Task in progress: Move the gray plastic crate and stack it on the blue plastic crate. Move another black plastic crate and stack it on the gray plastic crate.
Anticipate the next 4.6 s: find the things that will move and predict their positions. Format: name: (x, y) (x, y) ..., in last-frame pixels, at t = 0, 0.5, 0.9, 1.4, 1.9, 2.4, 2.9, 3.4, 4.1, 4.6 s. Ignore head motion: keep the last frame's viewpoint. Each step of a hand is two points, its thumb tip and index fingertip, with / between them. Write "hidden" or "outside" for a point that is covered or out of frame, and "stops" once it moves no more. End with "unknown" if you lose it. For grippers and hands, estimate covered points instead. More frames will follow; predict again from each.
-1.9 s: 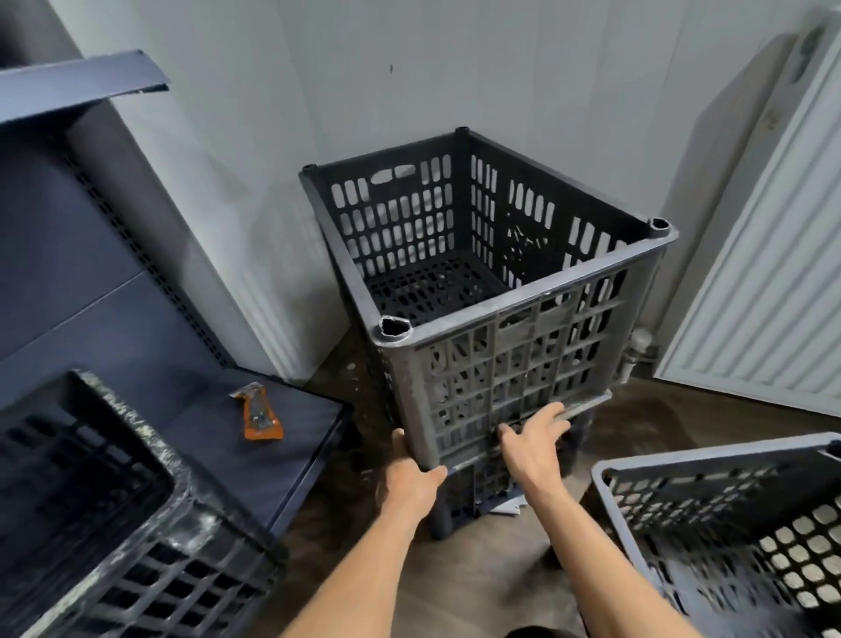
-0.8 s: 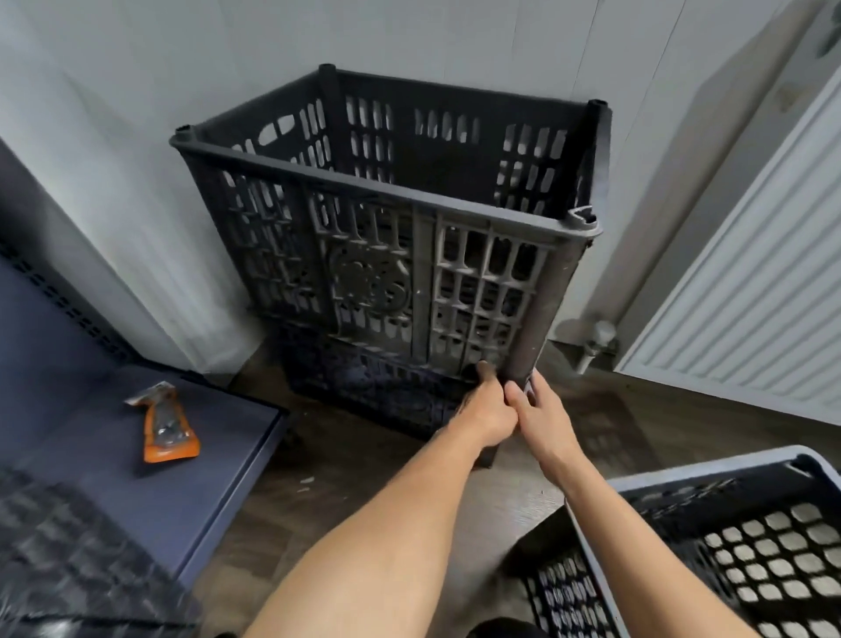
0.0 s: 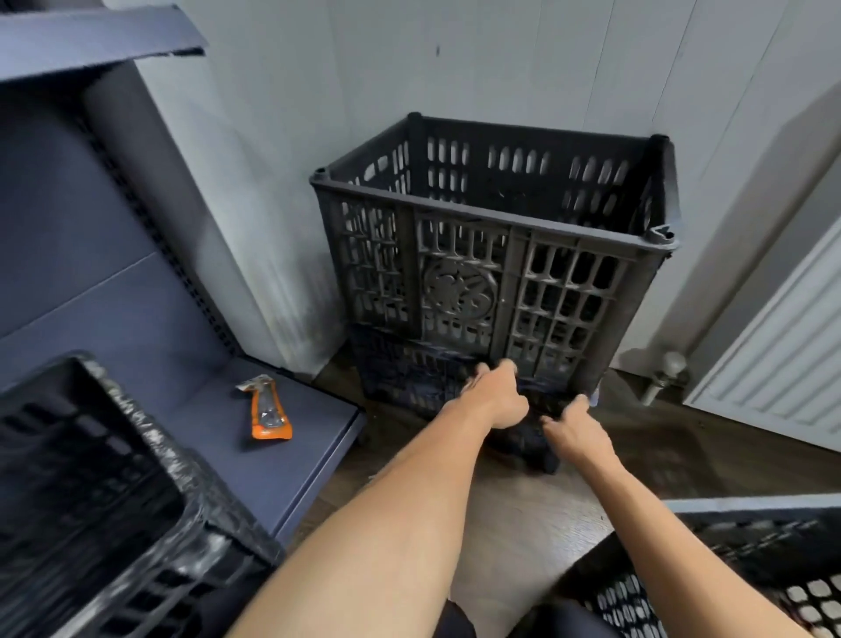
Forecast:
dark gray plastic crate with round emblem: (493, 250) (457, 245) stops
black plastic crate with scuffed rim: (105, 513) (105, 513) (105, 513) (105, 513) (105, 513) (105, 513) outside outside outside outside
left hand: (518, 397)/(512, 370) (578, 414)/(579, 402) (653, 556)/(642, 533) outside/(722, 629) (557, 558)/(544, 518) (161, 575)/(168, 590) (137, 530)/(135, 592) outside outside outside
right hand: (545, 420)/(578, 407) (605, 470)/(627, 513) (665, 567)/(640, 530) outside (560, 549)/(535, 527) (246, 578)/(228, 568) (179, 499)/(201, 484) (165, 478)/(186, 447) (172, 467)/(173, 452) (170, 465)/(187, 452)

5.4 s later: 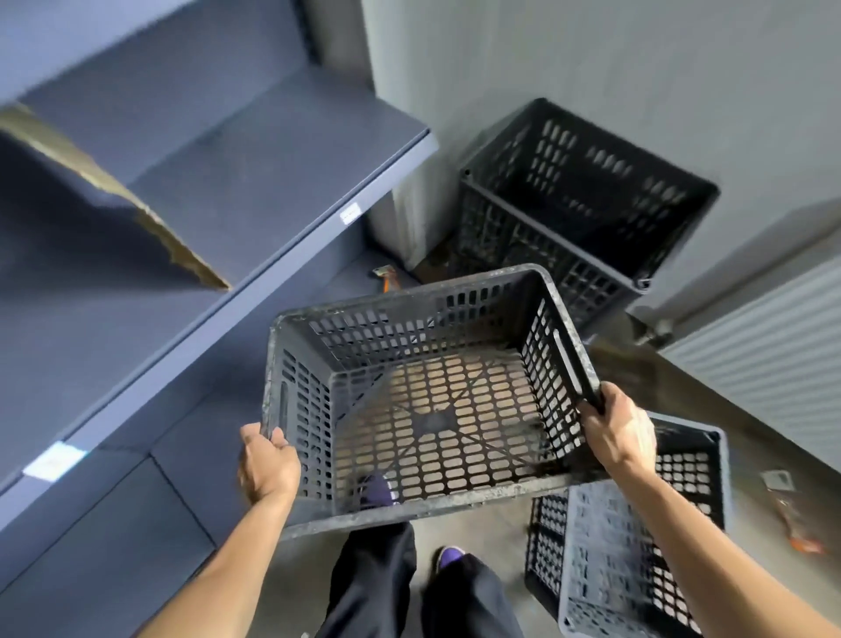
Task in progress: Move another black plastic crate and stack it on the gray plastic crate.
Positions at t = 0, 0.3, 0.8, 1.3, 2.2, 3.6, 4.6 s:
black plastic crate with scuffed rim: (427, 401) (524, 390) (606, 286) (657, 150) (712, 49) (650, 49) (652, 46)
left hand: (271, 433)/(264, 440) (331, 369)/(322, 375) (387, 198)/(379, 194) (440, 63)/(430, 66) outside outside/(495, 10) outside/(503, 2)
right hand: (582, 403)/(590, 409) (732, 438)/(735, 442) outside outside outside (802, 148)/(807, 149) (803, 147)/(807, 153)

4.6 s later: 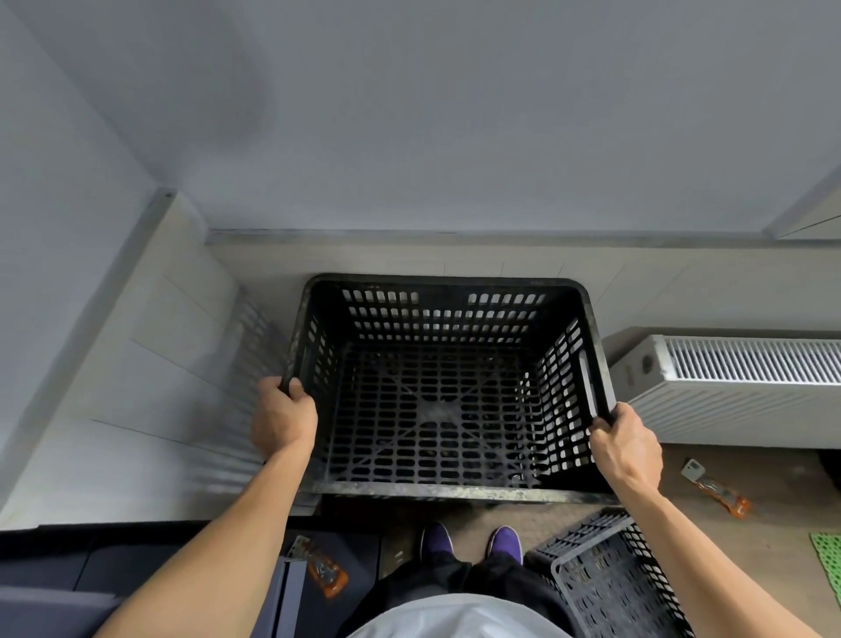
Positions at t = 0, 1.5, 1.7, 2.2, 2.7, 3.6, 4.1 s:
black plastic crate with scuffed rim: (444, 392) (446, 394) (447, 395) (451, 403) (451, 408) stops
left hand: (287, 383)/(282, 390) (460, 494)/(467, 471) (426, 491)/(448, 474) (505, 493)/(496, 470) (494, 494)/(494, 478) stops
right hand: (600, 422)/(605, 425) (486, 474)/(492, 481) (493, 497)/(495, 476) (572, 501)/(557, 476) (563, 504)/(557, 474) (564, 551)/(569, 471) (566, 548)/(561, 465)

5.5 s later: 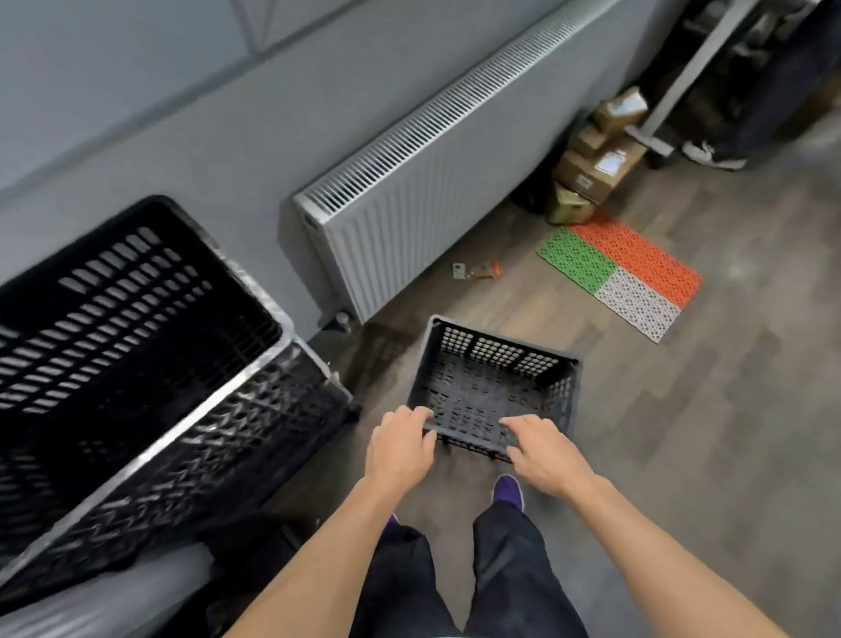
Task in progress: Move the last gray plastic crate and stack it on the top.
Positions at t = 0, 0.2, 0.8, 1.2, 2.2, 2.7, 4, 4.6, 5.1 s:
gray plastic crate with light rim: (493, 388) (493, 388) (493, 388) (493, 388) (493, 388) (487, 398) (510, 383) (502, 353) (510, 305)
left hand: (434, 425)/(432, 409) (477, 430)/(470, 415) (509, 430)/(498, 424) (497, 439)/(492, 427) (488, 444)/(483, 432) (471, 431)/(452, 441) (459, 423)/(446, 430) (418, 421)/(412, 438) (355, 432)/(348, 453)
right hand: (513, 445)/(502, 417) (563, 444)/(550, 421) (569, 423)/(558, 411) (567, 438)/(562, 425) (542, 431)/(537, 417) (514, 383)/(506, 366) (539, 304)/(524, 266) (561, 245)/(546, 205) (577, 114)/(546, 95)

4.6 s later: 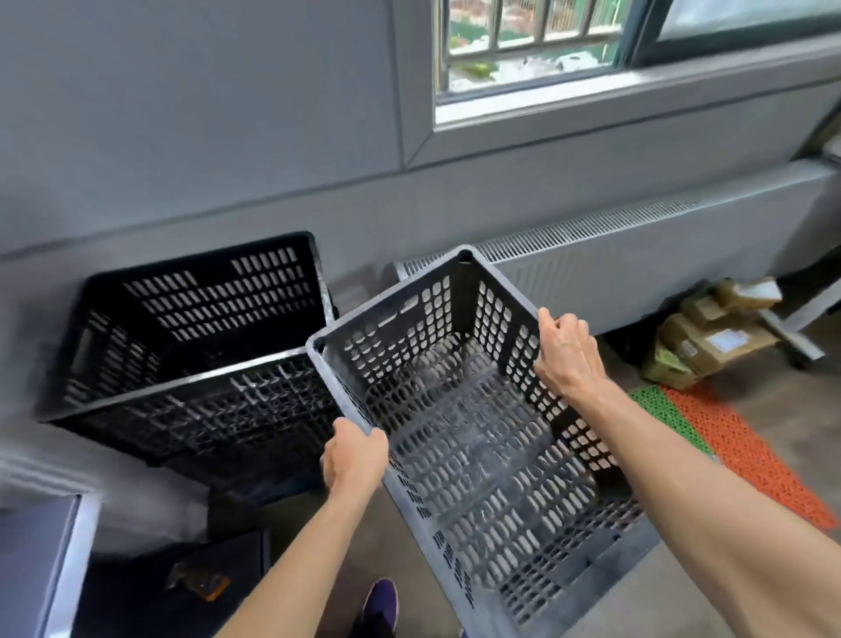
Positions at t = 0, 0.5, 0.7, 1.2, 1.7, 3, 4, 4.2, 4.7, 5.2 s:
gray plastic crate with light rim: (493, 441) (482, 399) (481, 366) (479, 329) (426, 276) (112, 222) (132, 222) (129, 225) (73, 217) (40, 240)
left hand: (371, 431)/(360, 441) (302, 378)/(294, 393) (273, 347)/(265, 360) (254, 314)/(253, 324) (175, 235)/(167, 253) outside outside outside (14, 235)/outside (115, 250)/(94, 235)
right hand: (547, 350)/(548, 315) (536, 242)/(525, 226) (523, 180)/(510, 175) (524, 109)/(508, 92) (493, 31)/(478, 9) (59, 104)/(15, 95) (92, 144)/(65, 130) (98, 163)/(81, 150) (107, 218)/(93, 218) (102, 219)/(139, 240)

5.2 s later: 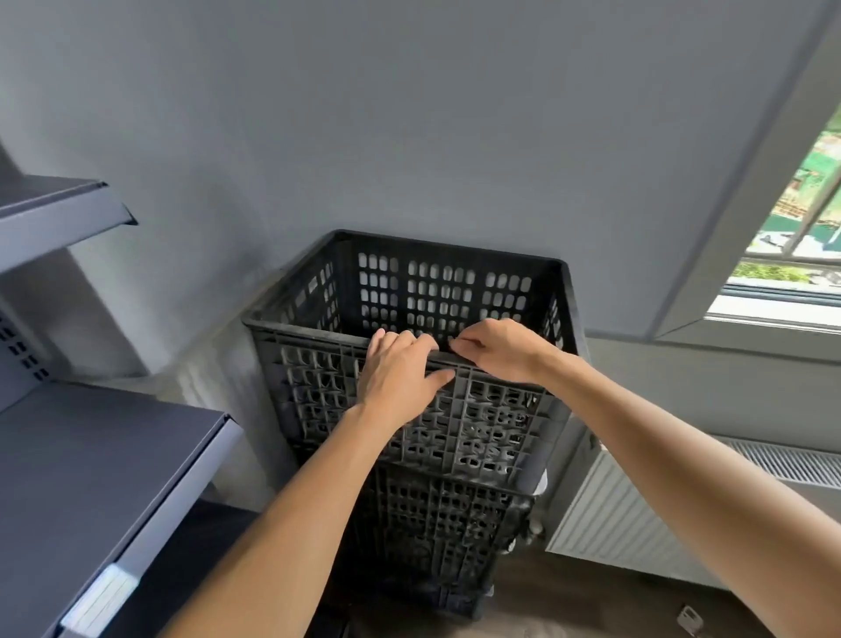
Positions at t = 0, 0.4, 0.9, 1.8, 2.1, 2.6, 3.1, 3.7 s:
gray plastic crate with light rim: (420, 349) (418, 354) (427, 351) (422, 351) (418, 347) (422, 348) (423, 351) (442, 368)
left hand: (453, 367)/(436, 345) (465, 364)/(457, 352) (480, 362)/(472, 348) (468, 367)/(456, 350) (470, 368)/(457, 352) (470, 367)/(455, 354) (462, 391)/(459, 337) (500, 427)/(489, 384)
right hand: (454, 340)/(464, 360) (523, 388)/(530, 379) (534, 380)/(542, 369) (516, 382)/(535, 376) (516, 384)/(538, 379) (508, 384)/(533, 379) (511, 390)/(525, 361) (577, 448)/(576, 386)

